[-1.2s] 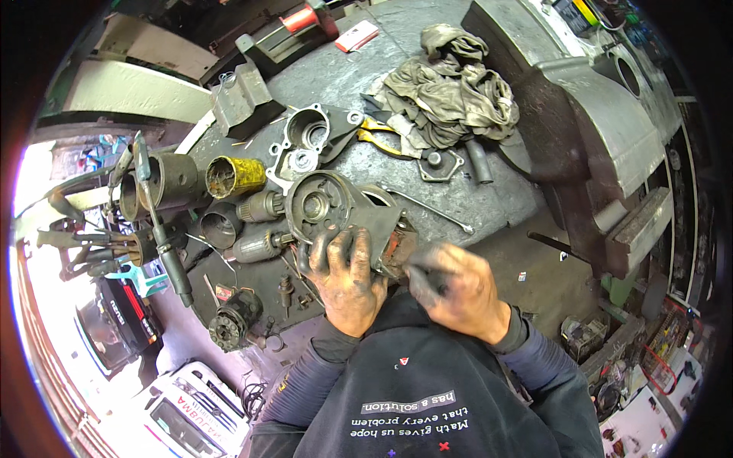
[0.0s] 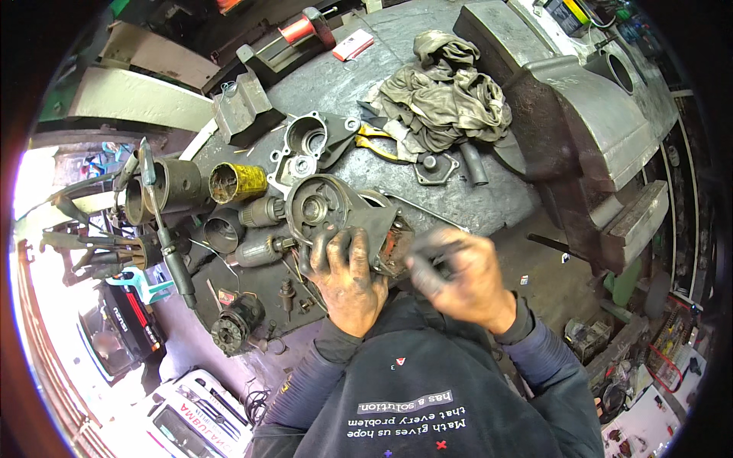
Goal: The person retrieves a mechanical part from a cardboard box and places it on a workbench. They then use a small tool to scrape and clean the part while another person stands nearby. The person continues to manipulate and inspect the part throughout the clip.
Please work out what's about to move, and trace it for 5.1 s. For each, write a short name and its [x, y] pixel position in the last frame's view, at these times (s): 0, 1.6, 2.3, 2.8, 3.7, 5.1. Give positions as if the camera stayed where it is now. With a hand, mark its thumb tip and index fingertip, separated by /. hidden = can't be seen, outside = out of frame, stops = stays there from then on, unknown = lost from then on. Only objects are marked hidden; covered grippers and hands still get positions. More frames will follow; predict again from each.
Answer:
dark metal starter motor housing: [347, 224] [348, 224] [345, 226] [356, 230] [356, 240] [359, 238]
thin dark scraper blade: [440, 250] [441, 221] [425, 253] [458, 254] [438, 253] [434, 251]
left hand: [376, 268]/[362, 229] [375, 267]/[361, 227] [376, 266]/[356, 228] [336, 255]/[384, 198] [385, 284]/[375, 224] [388, 277]/[374, 221]
right hand: [410, 264]/[419, 253] [414, 249]/[421, 242] [412, 253]/[415, 243] [428, 266]/[424, 251] [424, 256]/[425, 247] [428, 252]/[425, 242]

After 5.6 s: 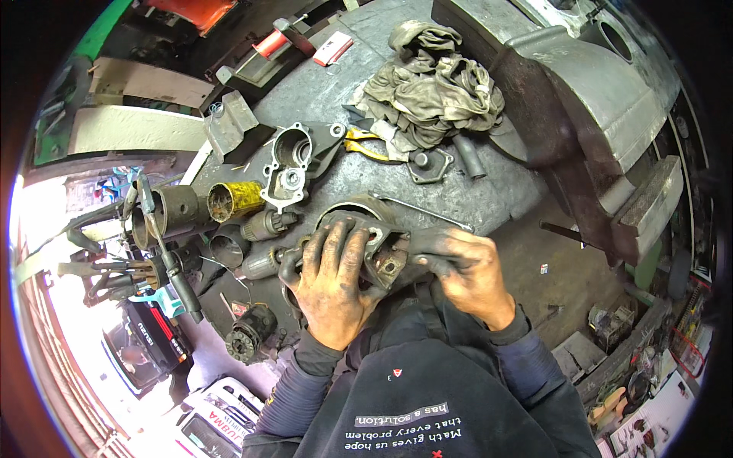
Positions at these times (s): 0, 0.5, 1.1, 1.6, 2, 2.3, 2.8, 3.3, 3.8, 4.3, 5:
thin dark scraper blade: [433, 256] [441, 258] [428, 265] [430, 268] [427, 268] [436, 271] [432, 256] [441, 248] [441, 236] [413, 246] [414, 230]
left hand: [386, 280]/[364, 227] [384, 279]/[364, 226] [388, 277]/[359, 227] [384, 278]/[359, 226] [385, 276]/[357, 227] [381, 276]/[358, 230] [380, 276]/[357, 228] [375, 285]/[342, 207] [373, 276]/[338, 192] [371, 274]/[336, 189] [371, 274]/[332, 190]
right hand: [425, 257]/[415, 245] [428, 263]/[420, 249] [418, 261]/[417, 252] [417, 266]/[415, 253] [420, 267]/[416, 254] [420, 266]/[417, 256] [421, 262]/[417, 250] [418, 252]/[417, 239] [412, 245]/[412, 232] [409, 241]/[407, 229] [401, 239]/[401, 230]

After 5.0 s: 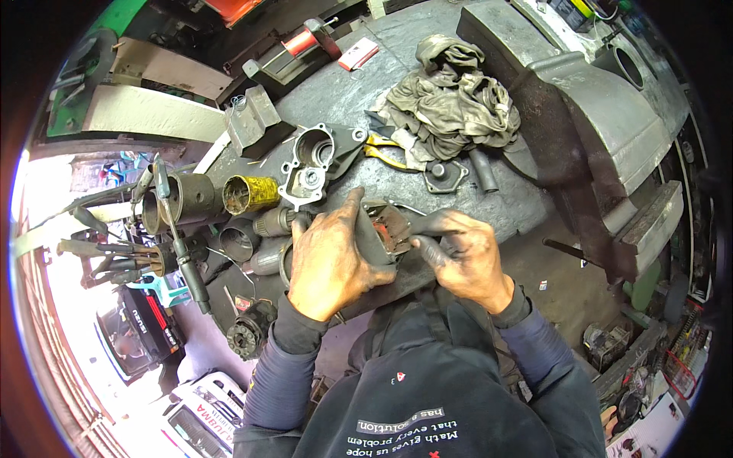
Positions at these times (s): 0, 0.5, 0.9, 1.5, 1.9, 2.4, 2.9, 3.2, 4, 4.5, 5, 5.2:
thin dark scraper blade: [429, 237] [449, 222] [434, 230] [425, 241] [426, 257] [426, 243] [437, 233] [434, 240] [454, 246] [459, 239] [453, 244] [454, 245]
left hand: [383, 276]/[352, 192] [382, 276]/[350, 191] [381, 275]/[351, 189] [383, 277]/[350, 192] [386, 278]/[354, 194] [388, 276]/[352, 193] [387, 276]/[351, 193] [386, 276]/[354, 194] [401, 286]/[376, 231] [400, 284]/[377, 237] [398, 291]/[374, 236] [398, 292]/[373, 239]
right hand: [417, 245]/[418, 236] [419, 240]/[420, 231] [418, 240]/[418, 231] [422, 240]/[423, 228] [422, 249]/[421, 234] [420, 243]/[420, 234] [421, 239]/[422, 230] [427, 237]/[426, 230] [433, 250]/[435, 240] stops

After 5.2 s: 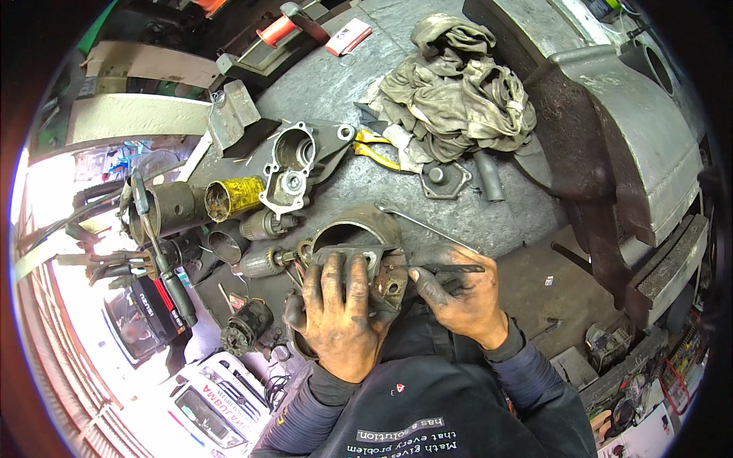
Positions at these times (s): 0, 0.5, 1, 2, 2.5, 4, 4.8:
dark metal starter motor housing: [353, 264] [354, 264] [352, 264] [353, 264] [351, 265] [267, 327] [267, 327]
small red matchbox: [237, 303] [237, 303] [237, 303] [237, 303] [237, 303] [237, 303] [207, 292]
left hand: [386, 308]/[357, 256] [386, 308]/[357, 256] [384, 307]/[357, 254] [384, 301]/[358, 253] [384, 301]/[358, 251] [159, 344]/[168, 335] [226, 293]/[209, 280]
right hand: [419, 272]/[419, 260] [418, 269]/[421, 256] [419, 271]/[421, 260] [416, 273]/[417, 259] [417, 262]/[419, 254] [297, 305]/[290, 279] [265, 322]/[269, 308]

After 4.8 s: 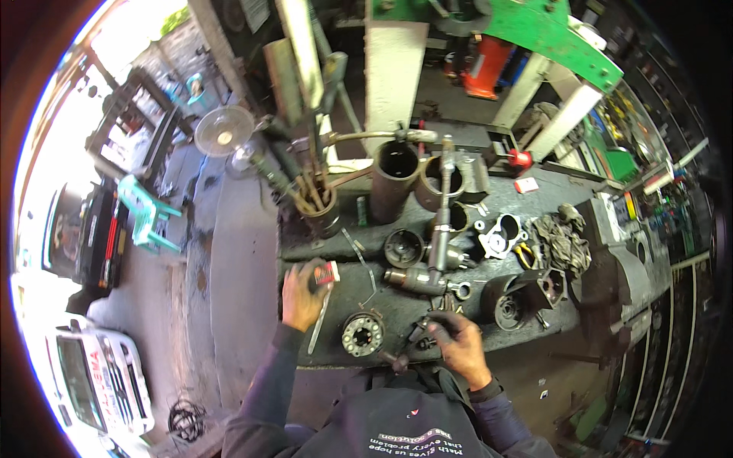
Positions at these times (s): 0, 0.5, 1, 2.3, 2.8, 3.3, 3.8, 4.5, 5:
small red matchbox: [326, 274] [307, 322] [292, 339] [295, 332] [380, 273] [385, 272] [352, 269] [356, 295] [351, 269]
left hand: [332, 288]/[322, 264] [297, 324]/[299, 307] [293, 324]/[294, 319] [284, 323]/[287, 311] [366, 253]/[369, 251] [385, 266]/[384, 246] [370, 279]/[345, 241] [359, 315]/[364, 257] [365, 277]/[370, 262]
right hand: [428, 325]/[429, 317] [351, 147]/[349, 139] [373, 117]/[371, 110] [354, 143]/[343, 124] [388, 293]/[393, 262] [397, 297]/[405, 277] [389, 318]/[386, 286] [391, 298]/[384, 284] [405, 264]/[406, 241]

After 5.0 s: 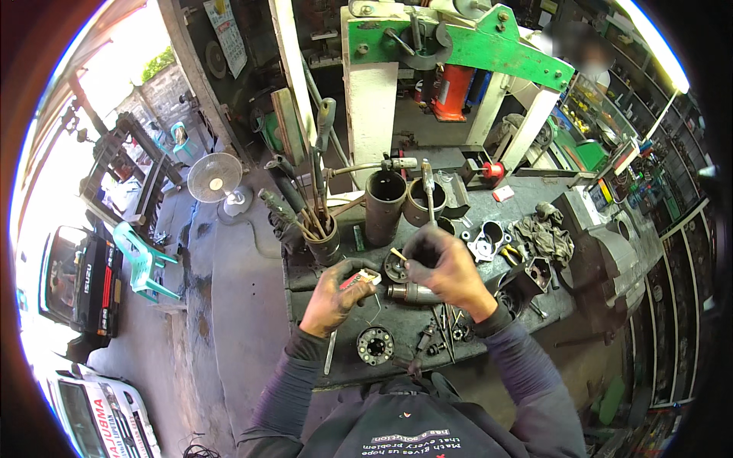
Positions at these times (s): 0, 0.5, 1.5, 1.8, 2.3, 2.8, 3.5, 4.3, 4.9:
small red matchbox: [361, 281] [389, 238] [399, 195] [410, 177] [407, 176] [407, 177] [397, 185] [422, 189] [418, 177]
wooden matchstick: [399, 254] [430, 215] [417, 179] hidden hidden hidden [432, 172] hidden hidden
left hand: [373, 287]/[375, 275] [391, 217]/[403, 218] [395, 195]/[397, 188] [406, 178]/[409, 172] [408, 175]/[409, 170] [407, 176]/[407, 169] [412, 190]/[395, 177] [433, 205]/[414, 187] [425, 186]/[413, 174]
right hand: [405, 271]/[404, 251] [427, 226]/[429, 201] [430, 188]/[432, 177] [431, 179]/[432, 169] [432, 172]/[437, 168] [422, 172]/[430, 170] [439, 171]/[440, 167] [436, 192]/[436, 181] [431, 174]/[434, 165]

